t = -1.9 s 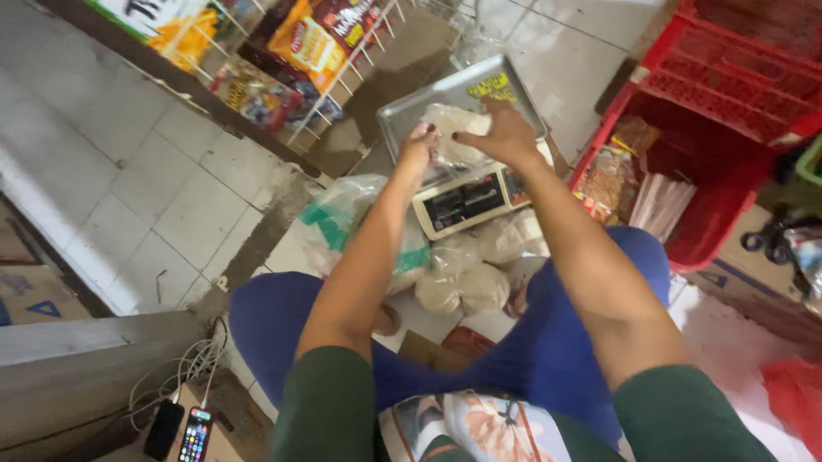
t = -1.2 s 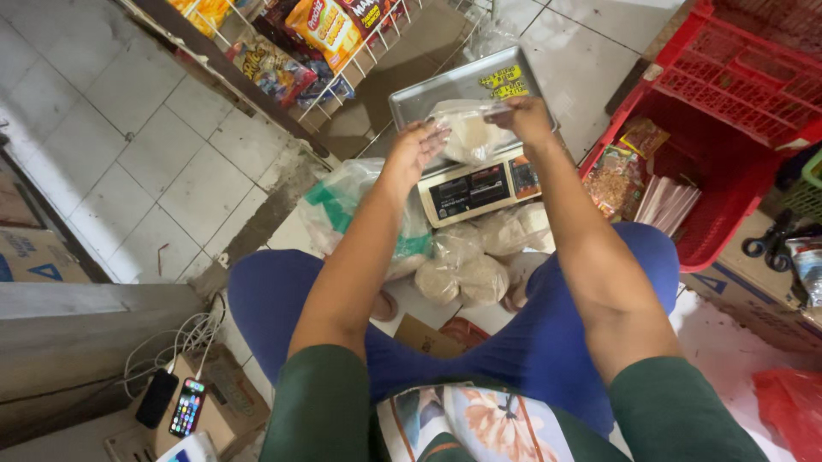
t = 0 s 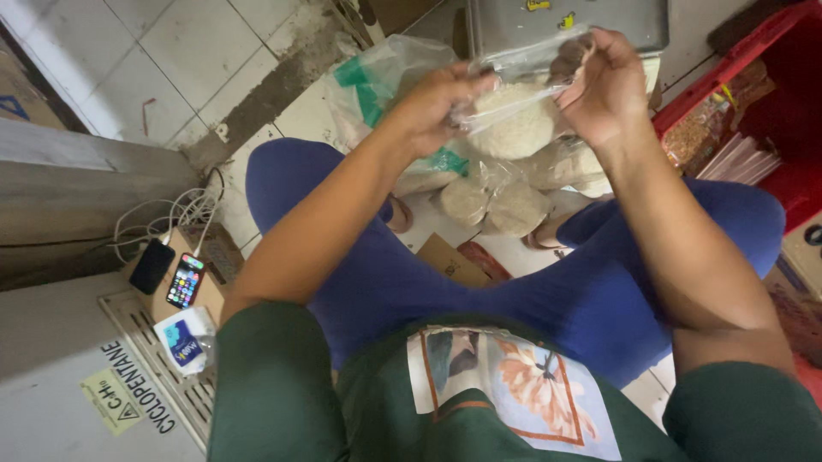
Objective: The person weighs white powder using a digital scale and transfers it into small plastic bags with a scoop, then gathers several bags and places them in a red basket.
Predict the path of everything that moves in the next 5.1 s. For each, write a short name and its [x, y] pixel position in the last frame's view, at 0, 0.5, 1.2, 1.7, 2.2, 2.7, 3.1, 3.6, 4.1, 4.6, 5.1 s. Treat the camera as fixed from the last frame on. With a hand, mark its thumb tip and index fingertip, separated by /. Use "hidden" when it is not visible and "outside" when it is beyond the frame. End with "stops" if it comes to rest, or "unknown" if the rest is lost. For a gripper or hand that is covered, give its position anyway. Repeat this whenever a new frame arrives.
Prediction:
small clear bag of white powder: [514, 115] [356, 79] [299, 86] [294, 76] [354, 75] [392, 95] [409, 99] [400, 93] [387, 64] [502, 152] [592, 187]
metal scoop: hidden hidden [424, 78] [402, 124] [437, 105] [481, 66] [415, 56] [417, 14] [437, 80] [423, 99] [423, 99]
left hand: [493, 83]/[498, 78] [296, 34]/[304, 30] [204, 45]/[216, 39] [211, 32]/[220, 26] [260, 32]/[270, 34] [331, 43]/[342, 38] [354, 40]/[364, 34] [347, 43]/[357, 33] [341, 17]/[350, 13] [507, 101]/[516, 100] [564, 191]/[577, 170]
right hand: [592, 30]/[582, 42] [463, 118]/[458, 113] [397, 104]/[398, 100] [396, 107]/[402, 117] [452, 87]/[459, 93] [512, 52]/[511, 66] [408, 29]/[427, 18] outside [444, 99]/[448, 87] [544, 146]/[527, 101] [638, 219]/[634, 204]

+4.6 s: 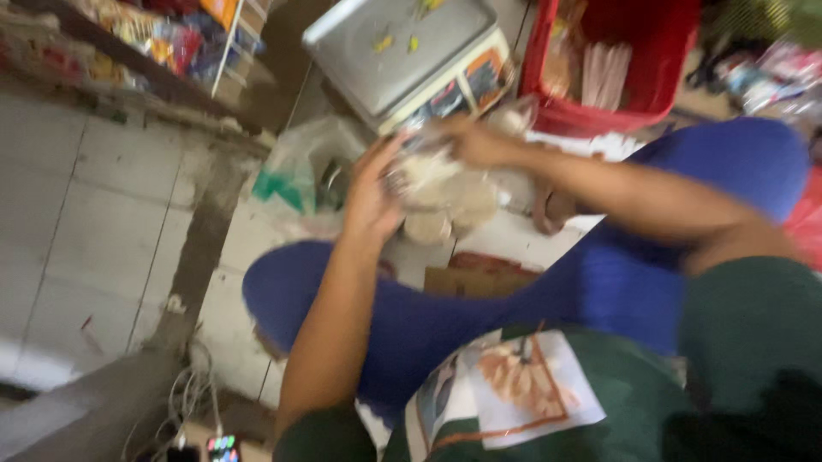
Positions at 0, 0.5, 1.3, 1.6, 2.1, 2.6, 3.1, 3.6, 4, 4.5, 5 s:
small clear bag of white powder: [426, 175] [515, 150] [507, 163] [504, 164] stops
pack of empty plastic bags: [605, 74] [605, 74] [605, 74] [605, 74] [605, 74] [622, 31] [622, 28] [587, 32] [583, 20] [611, 37] [601, 39]
left hand: [395, 143]/[402, 136] [497, 172]/[495, 148] [481, 177]/[482, 172] [483, 178]/[479, 171] [471, 183]/[461, 158] [470, 175]/[461, 145] [474, 182]/[468, 153] [475, 175]/[472, 151] [543, 115]/[541, 82] [644, 1]/outside [588, 42]/[580, 27]
right hand: [454, 151]/[414, 127] [572, 151]/[560, 142] [527, 157]/[535, 162] [526, 159]/[534, 162] [567, 49]/[565, 53] [601, 62]/[612, 61] [616, 32]/[625, 27] [602, 11]/[619, 18] [611, 2]/[634, 3] outside outside

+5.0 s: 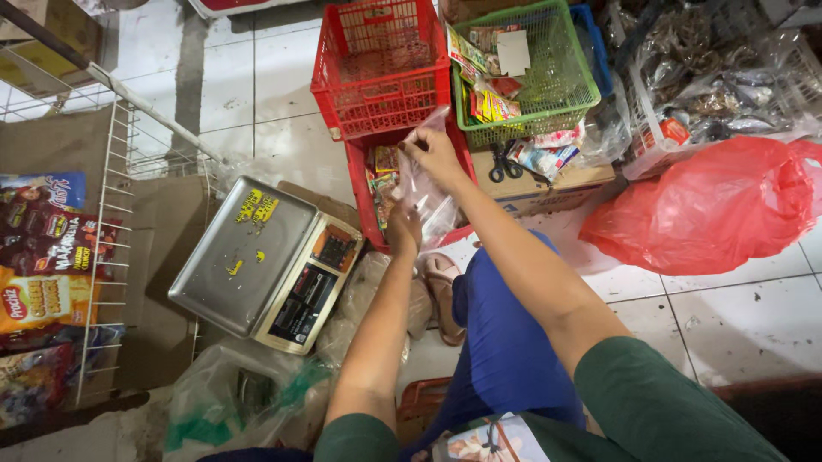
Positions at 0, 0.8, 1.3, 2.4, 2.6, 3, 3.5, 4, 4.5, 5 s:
pack of empty plastic bags: [426, 199] [432, 183] [429, 197] [435, 193] [426, 190] [430, 226] stops
single empty clear plastic bag: [426, 144] [441, 134] [424, 134] [461, 143] [445, 144] [384, 213] [340, 309] [347, 369] [327, 352] [339, 336]
left hand: [416, 207]/[407, 196] [418, 209]/[410, 211] [413, 213]/[411, 215] [409, 219]/[398, 215] [411, 203]/[390, 203] [359, 250]/[329, 212] [309, 339]/[300, 322] [323, 374]/[306, 362] [298, 365]/[293, 359] [317, 334]/[319, 334]
right hand: [401, 145]/[407, 150] [463, 107]/[450, 119] [453, 124]/[431, 118] [519, 122]/[509, 135] [488, 138]/[474, 134] [401, 219]/[392, 218] [337, 320]/[340, 322] [331, 365]/[326, 361] [334, 330]/[331, 326] [336, 327]/[335, 323]

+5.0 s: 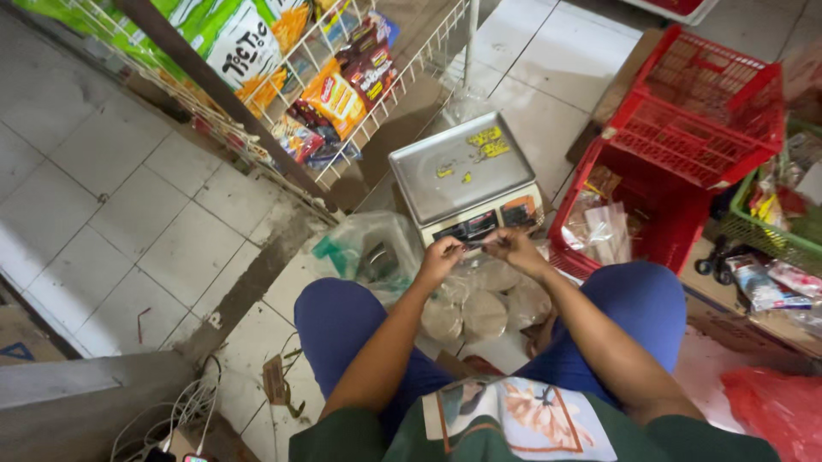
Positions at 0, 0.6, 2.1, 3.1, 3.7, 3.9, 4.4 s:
single empty clear plastic bag: [480, 259] [471, 273] [472, 281] [483, 253] [451, 239] [448, 226] [467, 194]
left hand: [465, 247]/[465, 248] [462, 245]/[465, 253] [462, 237]/[473, 237] [476, 245]/[477, 243] [421, 221]/[424, 217] [381, 207]/[383, 208] [381, 207]/[383, 204]
right hand: [485, 250]/[484, 248] [475, 252]/[475, 251] [461, 244]/[456, 230] [500, 228]/[505, 209] [478, 258]/[478, 243] [524, 234]/[527, 223] [582, 186]/[584, 182]

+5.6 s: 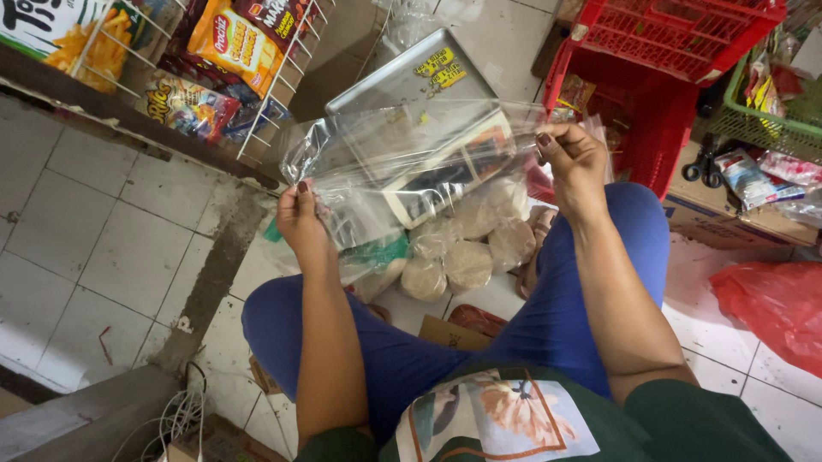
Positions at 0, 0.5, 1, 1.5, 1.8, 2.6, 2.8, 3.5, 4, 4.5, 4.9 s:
single empty clear plastic bag: [414, 167] [412, 172] [463, 190] [460, 209] [467, 217] [462, 227] [462, 229] [460, 222] [456, 217] [405, 214] [399, 199]
left hand: [303, 187]/[309, 183] [305, 189]/[309, 186] [366, 196]/[344, 179] [461, 222]/[455, 214] [452, 216]/[446, 213] [459, 224]/[457, 204] [450, 217]/[453, 205] [432, 221]/[436, 214] [441, 218]/[436, 222] [340, 195]/[338, 200] [275, 196]/[282, 204]
right hand: [543, 140]/[541, 138] [541, 147]/[540, 150] [512, 169]/[512, 165] [459, 206]/[460, 206] [468, 196]/[468, 197] [454, 211]/[447, 202] [456, 217]/[437, 205] [478, 193]/[477, 189] [473, 197]/[472, 191] [470, 218]/[466, 201] [515, 171]/[511, 164]

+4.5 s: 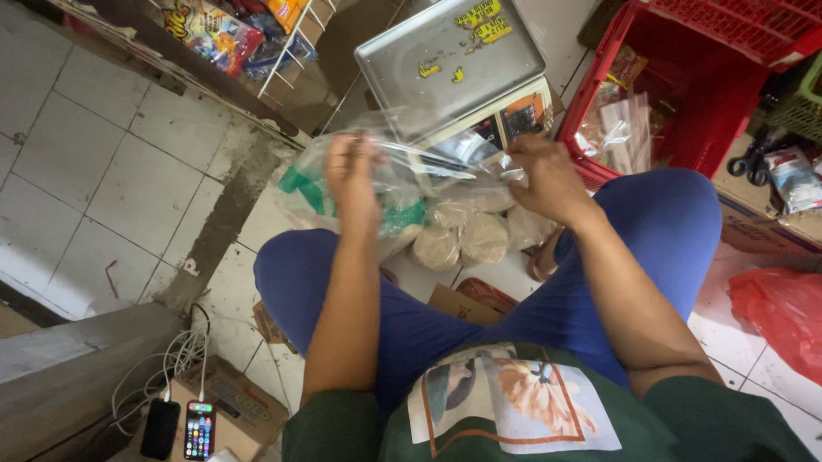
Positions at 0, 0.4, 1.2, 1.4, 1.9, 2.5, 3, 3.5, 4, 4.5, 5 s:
single empty clear plastic bag: [434, 169] [430, 152] [434, 146] [436, 142] [441, 142] [498, 165] [489, 208] [498, 211] [493, 225] stops
left hand: [367, 140]/[364, 146] [297, 133]/[304, 143] [303, 127]/[308, 138] [303, 128]/[310, 138] [309, 130]/[309, 136] [394, 132]/[356, 108] [456, 162]/[461, 173] [482, 177]/[490, 186] [487, 180]/[498, 184] [489, 180]/[494, 192] [489, 187]/[477, 192]
right hand: [503, 182]/[501, 162] [561, 135]/[559, 126] [572, 123]/[567, 127] [573, 124]/[572, 131] [576, 117]/[573, 115] [539, 133]/[539, 137] [489, 171]/[489, 166] [477, 194]/[460, 187] [482, 162]/[471, 160] [510, 157]/[506, 140] [503, 153]/[497, 128]

